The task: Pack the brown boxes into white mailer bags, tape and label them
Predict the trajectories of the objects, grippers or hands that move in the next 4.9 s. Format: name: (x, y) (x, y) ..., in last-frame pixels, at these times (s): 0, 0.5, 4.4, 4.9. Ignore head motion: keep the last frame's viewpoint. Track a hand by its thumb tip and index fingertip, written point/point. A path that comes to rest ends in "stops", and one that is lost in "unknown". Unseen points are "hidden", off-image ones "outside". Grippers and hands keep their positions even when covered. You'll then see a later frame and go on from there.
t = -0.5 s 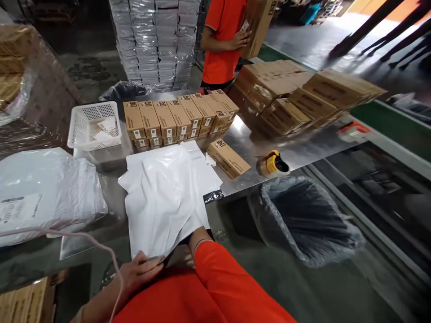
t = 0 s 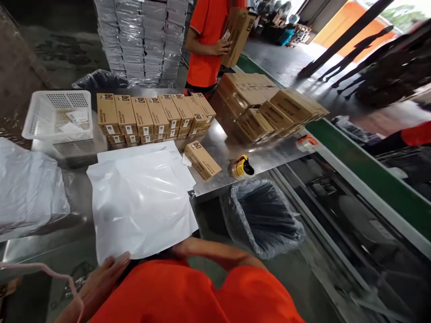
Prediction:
white mailer bag: (141, 205) (145, 204) (143, 193) (144, 192)
left hand: (112, 274)/(132, 262) (112, 266)/(128, 244) (103, 204)/(93, 213) unknown

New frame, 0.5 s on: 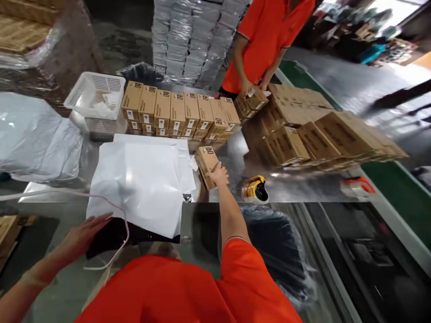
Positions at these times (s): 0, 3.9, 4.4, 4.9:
white mailer bag: (137, 190) (140, 180) (144, 180) (143, 176)
left hand: (90, 234)/(111, 220) (101, 177)/(92, 182) unknown
right hand: (206, 174)/(221, 163) (178, 187)/(186, 197) (181, 162)/(185, 166) (181, 156)/(183, 158)

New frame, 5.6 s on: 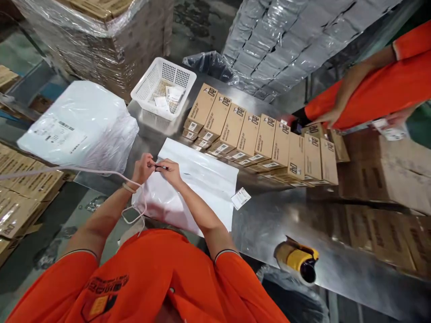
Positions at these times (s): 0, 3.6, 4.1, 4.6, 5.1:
white mailer bag: (165, 197) (168, 207) (290, 215) (324, 260) (300, 249)
left hand: (152, 166)/(151, 160) (170, 212)/(160, 222) (283, 214)/(264, 188) (321, 241)/(294, 231) (313, 258)/(297, 253)

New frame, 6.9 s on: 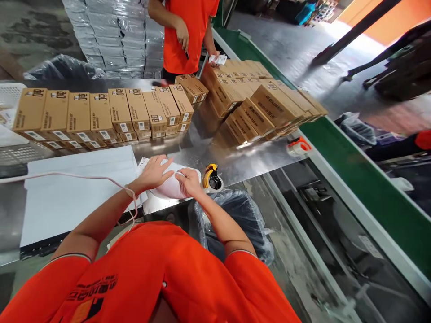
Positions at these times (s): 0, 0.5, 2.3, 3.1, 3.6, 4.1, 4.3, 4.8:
white mailer bag: (172, 180) (173, 181) (191, 189) (190, 189) (191, 190) (196, 186) (196, 189) (197, 183)
yellow tape dispenser: (212, 179) (212, 179) (212, 182) (213, 184) (209, 181) (218, 215) (209, 214) (215, 207)
left hand: (170, 170)/(172, 160) (174, 175)/(175, 166) (199, 158)/(195, 165) (189, 170)/(185, 170) (187, 186)/(198, 160) (181, 187)/(198, 167) (182, 192)/(205, 172) (187, 186)/(203, 163)
right hand: (172, 173)/(177, 181) (180, 169)/(184, 170) (225, 197)/(220, 195) (225, 188)/(221, 188) (224, 185)/(218, 188) (234, 229)/(233, 231) (220, 221)/(218, 222) (229, 221)/(223, 218)

